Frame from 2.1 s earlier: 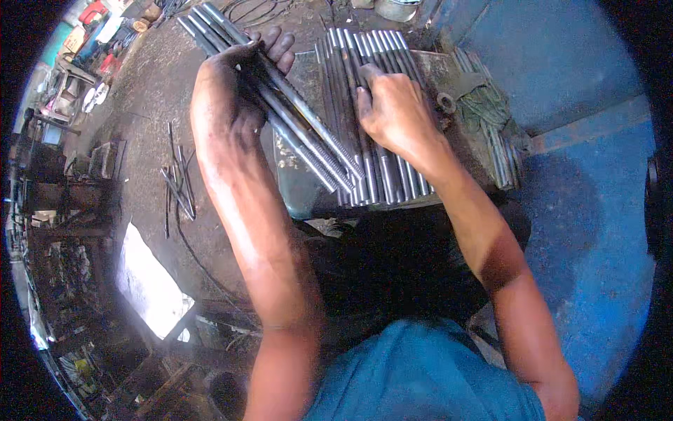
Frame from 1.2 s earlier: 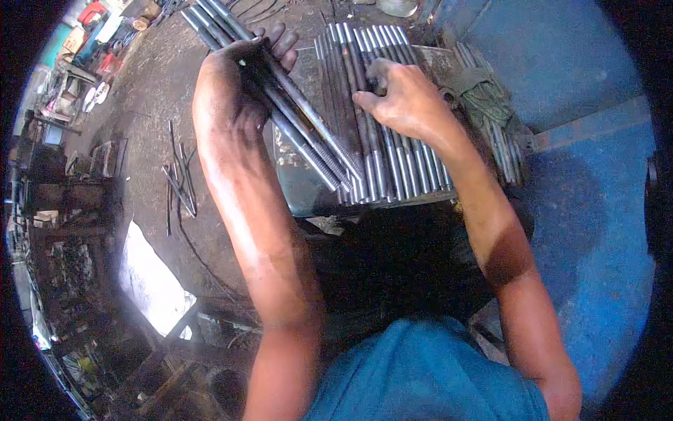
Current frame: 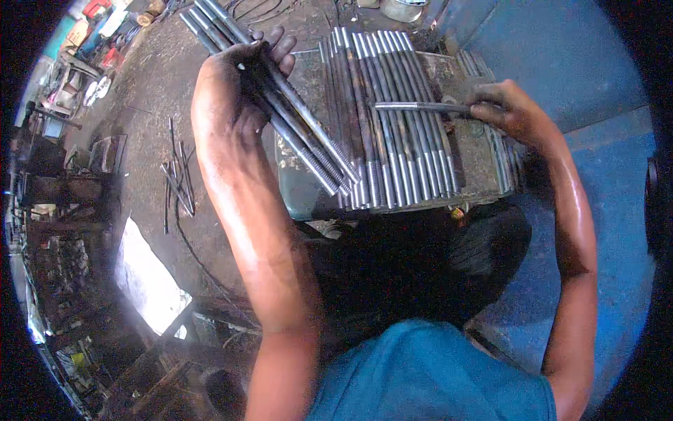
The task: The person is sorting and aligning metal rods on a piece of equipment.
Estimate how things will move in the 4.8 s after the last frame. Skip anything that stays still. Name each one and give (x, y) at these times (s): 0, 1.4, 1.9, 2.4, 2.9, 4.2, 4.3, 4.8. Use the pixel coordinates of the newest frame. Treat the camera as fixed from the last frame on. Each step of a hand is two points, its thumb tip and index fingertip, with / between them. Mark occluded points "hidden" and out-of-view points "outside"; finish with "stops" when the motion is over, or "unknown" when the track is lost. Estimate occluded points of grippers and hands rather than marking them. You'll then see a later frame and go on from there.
bundle of threaded steel rods: (273, 95) (279, 91) (285, 91) (289, 93) (286, 94) (283, 85) (268, 92) (297, 93)
threaded steel rod: (463, 109) (450, 51) (450, 41) (396, 105) (379, 116) (388, 116) stops
threaded steel rod: hidden hidden hidden hidden hidden (432, 97) (428, 105) (401, 117)
left hand: (254, 43)/(264, 37) (261, 46)/(270, 38) (266, 46)/(274, 39) (268, 42)/(279, 36) (265, 41)/(276, 34) (271, 34)/(283, 29) (250, 42)/(263, 37) (275, 36)/(290, 31)
right hand: (478, 110)/(477, 104) (456, 42)/(456, 40) (439, 44)/(440, 37) (384, 82)/(383, 70) (374, 99)/(379, 88) (425, 84)/(429, 102) (422, 97)/(428, 115) (388, 107)/(405, 121)

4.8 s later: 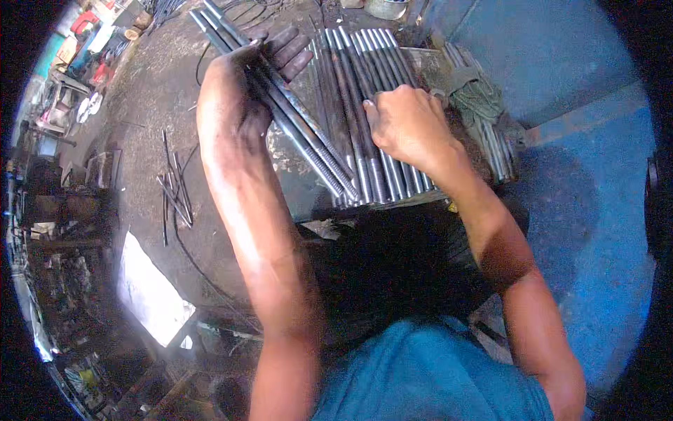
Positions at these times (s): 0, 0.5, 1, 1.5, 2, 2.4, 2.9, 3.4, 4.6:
bundle of threaded steel rods: (276, 100) (307, 94) (294, 94) (271, 94) (273, 95) (332, 98) (261, 99) (283, 99) (411, 79)
threaded steel rod: hidden (322, 92) (398, 89) (384, 112) (384, 113) (384, 112) (383, 110) hidden hidden
threaded steel rod: hidden hidden hidden (279, 92) (280, 93) (347, 102) (411, 98) (394, 107) (401, 108)
left hand: (248, 45)/(264, 38) (282, 25)/(305, 16) (275, 31)/(293, 29) (244, 41)/(261, 32) (243, 36)/(264, 29) (298, 15)/(329, 9) (221, 40)/(245, 27) (234, 35)/(261, 25) (249, 31)/(259, 21)
right hand: (369, 105)/(388, 118) (344, 76)/(355, 92) (390, 95)/(394, 98) (384, 116)/(387, 106) (382, 128)/(385, 109) (353, 86)/(358, 101) (403, 94)/(405, 82) (385, 110)/(388, 102) (401, 76)/(401, 69)

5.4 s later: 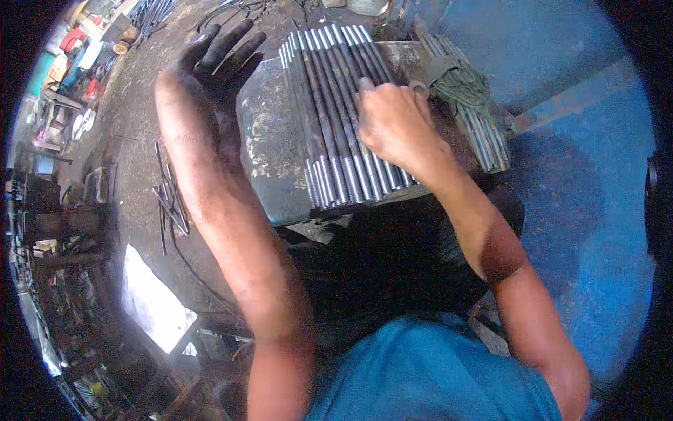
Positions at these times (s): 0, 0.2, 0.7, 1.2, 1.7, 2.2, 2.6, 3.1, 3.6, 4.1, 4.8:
pair of threaded steel rods: (173, 208) (173, 208) (173, 208) (174, 208) (183, 206) (187, 150) (194, 98) (183, 116) (185, 122) (193, 124) (184, 88)
small bunch of threaded steel rods: hidden hidden (164, 207) (164, 207) (164, 207) (164, 207) (164, 207) (170, 187) (169, 189) (173, 222) (177, 132)
left hand: (191, 50)/(213, 33) (197, 58)/(234, 44) (181, 206)/(181, 208) (185, 206)/(175, 212) (188, 200)/(190, 211) (193, 141)/(199, 154) (202, 107)/(203, 110) (170, 178)/(162, 184) (176, 175)/(172, 179) (172, 213)/(162, 213) (177, 123)/(176, 124)
right hand: (366, 116)/(371, 99) (372, 106)/(374, 93) (195, 122)/(200, 109) (208, 114)/(209, 108) (210, 72)/(211, 65) (203, 91)/(212, 82) (175, 92)/(186, 99) (183, 126)/(191, 122) (189, 122)/(193, 119) (189, 141)/(190, 142) (185, 94)/(191, 92)

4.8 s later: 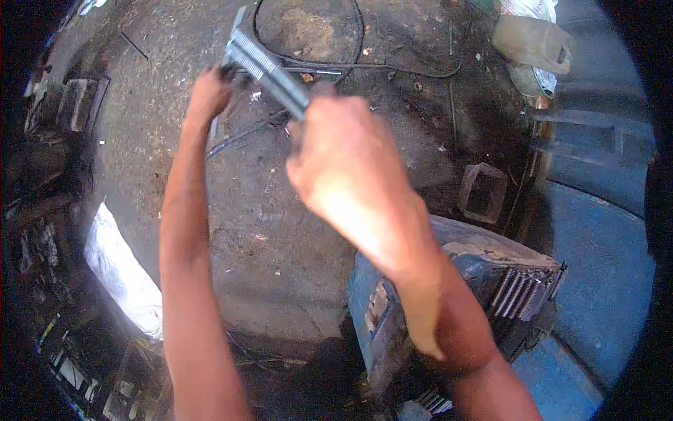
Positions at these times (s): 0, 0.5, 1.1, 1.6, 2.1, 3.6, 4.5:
pair of threaded steel rods: (321, 121) (378, 93) (371, 94) (365, 98) (351, 97) (527, 346) (521, 349)
small bunch of threaded steel rods: (221, 79) (267, 81) (263, 70) (270, 79) (270, 136) (476, 337) (476, 345)
left hand: (229, 73)/(226, 70) (271, 82)/(264, 70) (261, 81)/(259, 61) (275, 84)/(276, 71) (292, 136)/(289, 127) (501, 335)/(490, 330) (505, 343)/(495, 335)
right hand: (313, 134)/(324, 127) (348, 72)/(363, 87) (329, 78)/(348, 94) (344, 86)/(359, 94) (309, 102)/(323, 94) (522, 327)/(532, 317) (516, 329)/(526, 319)

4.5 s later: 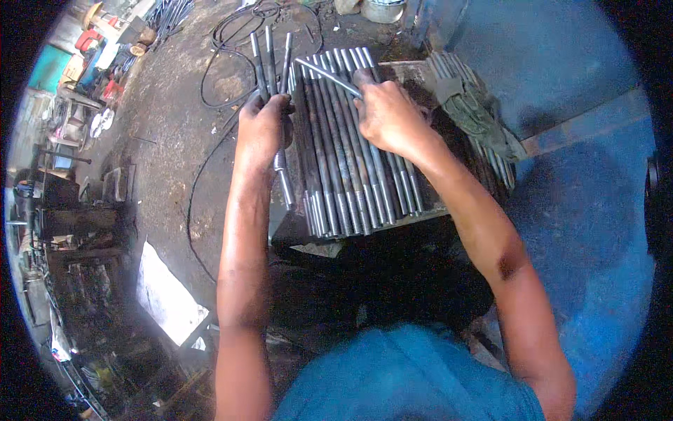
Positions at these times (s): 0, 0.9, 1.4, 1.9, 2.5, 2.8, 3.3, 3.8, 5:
pair of threaded steel rods: (373, 103) (388, 122) (387, 125) (386, 127) (389, 126) (386, 126) (389, 131) stops
small bunch of threaded steel rods: (273, 116) (273, 120) (274, 118) (274, 119) (276, 121) (272, 119) (329, 109) (278, 118) (292, 123)
threaded steel rod: hidden hidden hidden hidden hidden hidden (361, 96) (395, 121) (391, 128)
left hand: (282, 94)/(289, 102) (279, 97)/(289, 108) (281, 96)/(289, 108) (280, 97)/(290, 107) (281, 96)/(291, 107) (278, 95)/(289, 102) (350, 102)/(357, 110) (283, 93)/(296, 100) (297, 101)/(311, 106)
right hand: (363, 103)/(363, 89) (375, 100)/(380, 90) (372, 108)/(377, 99) (371, 118)/(380, 91) (380, 123)/(384, 96) (379, 123)/(379, 102) (376, 60)/(365, 78) (385, 100)/(398, 113) (379, 110)/(388, 119)

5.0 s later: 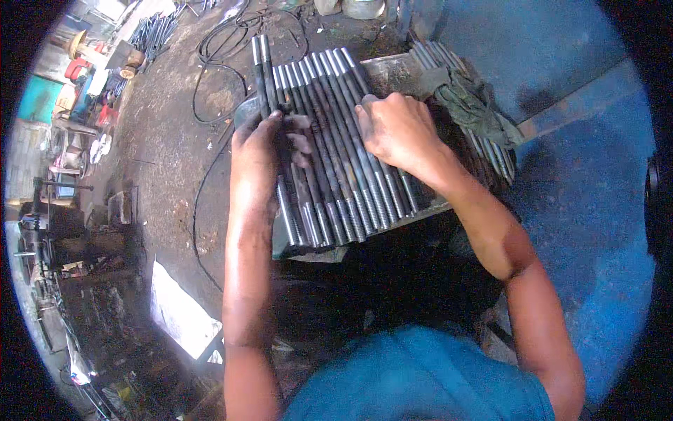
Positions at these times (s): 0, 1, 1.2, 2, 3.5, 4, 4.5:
small bunch of threaded steel rods: (272, 137) (256, 137) (256, 139) (258, 141) (294, 160) stops
threaded steel rod: hidden (399, 116) (386, 117) (384, 124) stops
left hand: (275, 114)/(290, 116) (250, 115)/(262, 108) (251, 120)/(263, 115) (254, 122)/(263, 116) (293, 135)/(273, 130) (290, 132)/(271, 123) (295, 137)/(277, 122)
right hand: (361, 111)/(373, 118) (392, 114)/(384, 83) (386, 128)/(382, 108) (388, 148)/(384, 109) (385, 143)/(393, 144) (390, 149)/(390, 135) (391, 152)/(392, 143)

